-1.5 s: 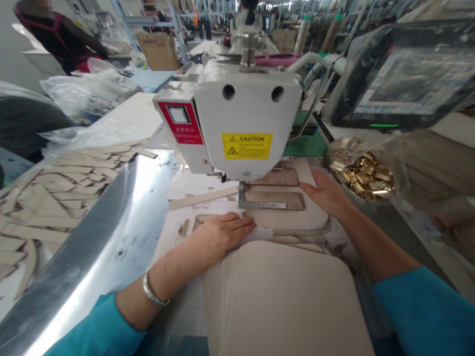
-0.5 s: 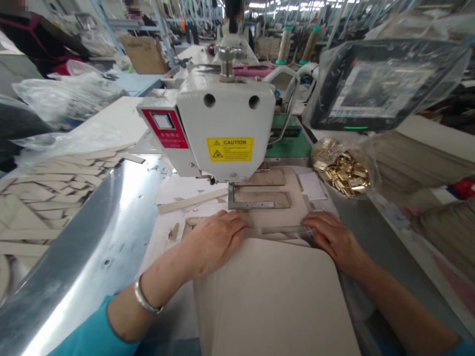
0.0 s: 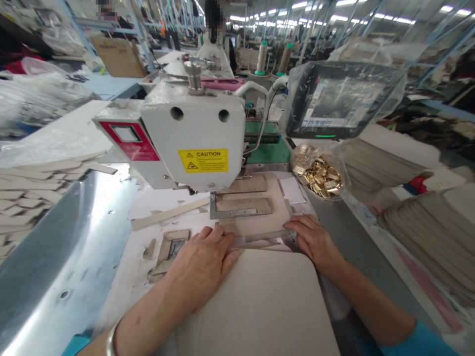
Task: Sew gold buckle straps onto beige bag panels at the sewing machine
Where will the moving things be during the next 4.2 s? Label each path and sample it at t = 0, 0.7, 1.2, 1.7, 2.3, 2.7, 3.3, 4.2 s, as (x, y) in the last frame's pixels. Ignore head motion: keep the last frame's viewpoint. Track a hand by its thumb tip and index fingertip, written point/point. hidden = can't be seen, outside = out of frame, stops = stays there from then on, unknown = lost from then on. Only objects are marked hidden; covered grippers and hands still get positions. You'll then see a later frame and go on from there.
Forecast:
beige bag panel: (256, 220) (254, 222) (276, 218) stops
narrow beige strap: (171, 214) (171, 214) (171, 214) (190, 210) (244, 222) (241, 197) (240, 205) (245, 200)
gold metal buckle: hidden hidden (324, 194) (316, 196) (271, 213) (268, 206) (264, 205) (269, 196)
left hand: (236, 250)/(234, 244) (237, 249)/(234, 244) (234, 251)/(228, 249) (181, 216)/(182, 212) (235, 225)/(234, 229) (249, 212)/(247, 214) (248, 216)/(249, 214) (260, 218)/(258, 194)
right hand: (298, 232)/(283, 230) (277, 204)/(274, 190) (328, 194)/(327, 198) (314, 189)/(317, 187) (270, 202)/(261, 204) (261, 207)/(262, 204) (267, 209)/(258, 204) (263, 195)/(267, 200)

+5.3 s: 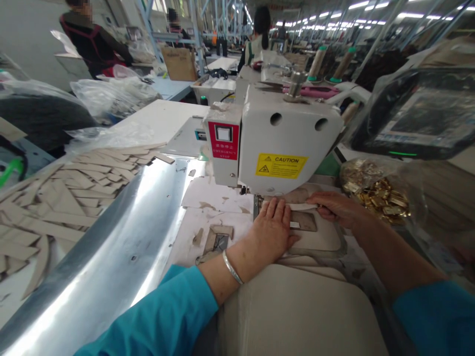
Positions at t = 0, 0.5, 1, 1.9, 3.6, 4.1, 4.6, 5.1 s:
left hand: (298, 237)/(288, 206) (296, 236)/(282, 204) (296, 234)/(288, 211) (293, 237)/(281, 207) (301, 230)/(301, 206) stops

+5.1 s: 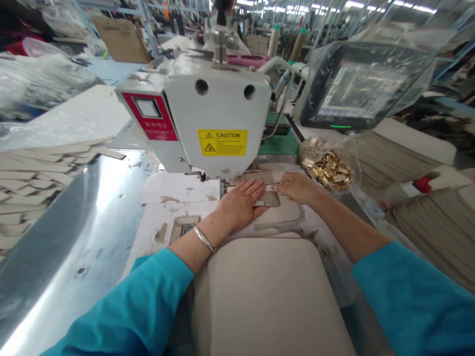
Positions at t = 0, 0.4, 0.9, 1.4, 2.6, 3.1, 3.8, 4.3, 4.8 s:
beige bag panel: (278, 211) (278, 211) (278, 211) (278, 211) (238, 214) (209, 212) (254, 206) (267, 205) (267, 209)
narrow beige strap: (256, 188) (250, 189) (254, 188) (253, 188) (229, 189) (207, 184) (243, 184) (252, 184) (254, 185)
gold metal buckle: (276, 187) (278, 188) (278, 186) (277, 188) (254, 188) (232, 185) (267, 184) (276, 183) (281, 185)
left hand: (265, 207)/(264, 186) (272, 208)/(276, 190) (249, 212)/(241, 192) (241, 211)/(237, 196) (210, 209)/(201, 196) (187, 206)/(177, 193) (215, 204)/(216, 193) (238, 209)/(236, 205) (301, 268)/(280, 232)
right hand: (272, 187)/(280, 187) (274, 187)/(279, 189) (273, 187)/(280, 190) (276, 188)/(280, 190) (254, 189)/(258, 191) (234, 187)/(235, 190) (266, 185)/(269, 187) (274, 184)/(278, 186) (281, 184)/(285, 186)

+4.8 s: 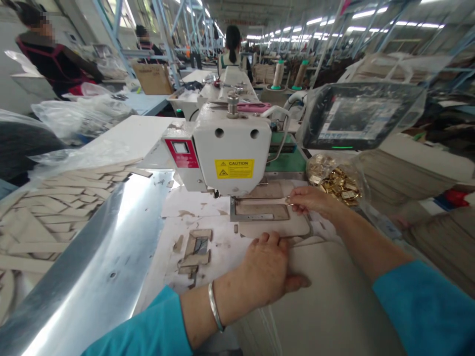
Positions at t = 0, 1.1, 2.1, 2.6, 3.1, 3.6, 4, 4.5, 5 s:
beige bag panel: (330, 305) (338, 322) (317, 216) (272, 225) (270, 224) (273, 224) (272, 225) (275, 225) (275, 228)
beige bag panel: hidden hidden (304, 300) (304, 300) (304, 300) (304, 300) (304, 300) (304, 300) (310, 313)
left hand: (309, 285)/(287, 248) (302, 271)/(299, 261) (282, 286)/(298, 295) (237, 252)/(249, 242) (257, 256)/(257, 245) (263, 260)/(261, 241) (264, 261)/(260, 241) (263, 260)/(259, 243) (263, 262)/(261, 252)
right hand: (289, 200)/(292, 202) (361, 285)/(345, 262) (331, 199)/(327, 202) (290, 192)/(293, 198) (288, 190)/(291, 181) (316, 255)/(300, 235) (314, 249)/(299, 235) (312, 243)/(299, 235) (334, 302)/(328, 281)

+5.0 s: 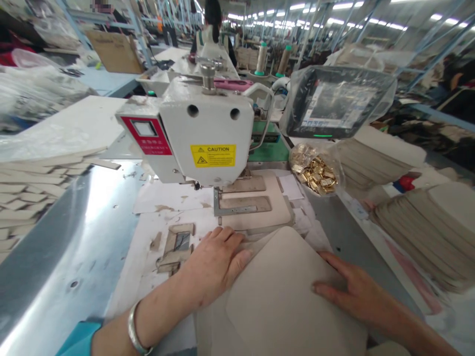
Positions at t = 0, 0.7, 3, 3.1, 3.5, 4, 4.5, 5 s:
beige bag panel: (293, 297) (272, 302) (258, 288) stops
narrow beige strap: hidden hidden hidden (137, 206) (238, 195) (243, 195) (250, 194) (249, 195)
gold metal buckle: hidden hidden (280, 195) (273, 195) (260, 196) (270, 194) (270, 188) (269, 190)
left hand: (248, 252)/(246, 242) (248, 267)/(255, 250) unknown
right hand: (313, 281)/(308, 263) (331, 209)/(325, 204) (279, 189)/(278, 193) (272, 194)/(269, 195) (262, 202)/(254, 198) (268, 196)/(269, 198) (263, 190)/(267, 196) (261, 189)/(267, 194)

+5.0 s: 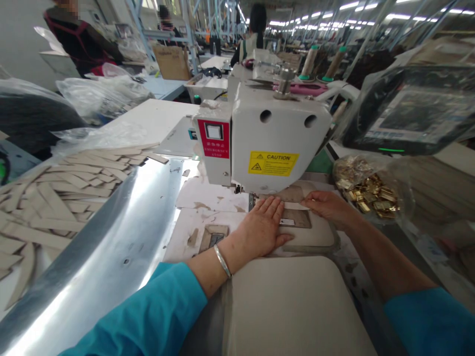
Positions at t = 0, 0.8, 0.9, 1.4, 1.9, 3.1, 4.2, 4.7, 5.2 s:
left hand: (292, 237)/(283, 205) (291, 235)/(277, 202) (291, 234)/(277, 203) (303, 231)/(298, 203) (291, 235)/(279, 202) (291, 234)/(280, 202) (308, 237)/(305, 209) (285, 235)/(270, 210) (277, 238)/(273, 213)
right hand: (300, 202)/(306, 208) (301, 203)/(306, 207) (301, 203)/(306, 207) (302, 205)/(313, 209) (299, 206)/(314, 211) (303, 203)/(314, 203) (305, 206)/(310, 207) stops

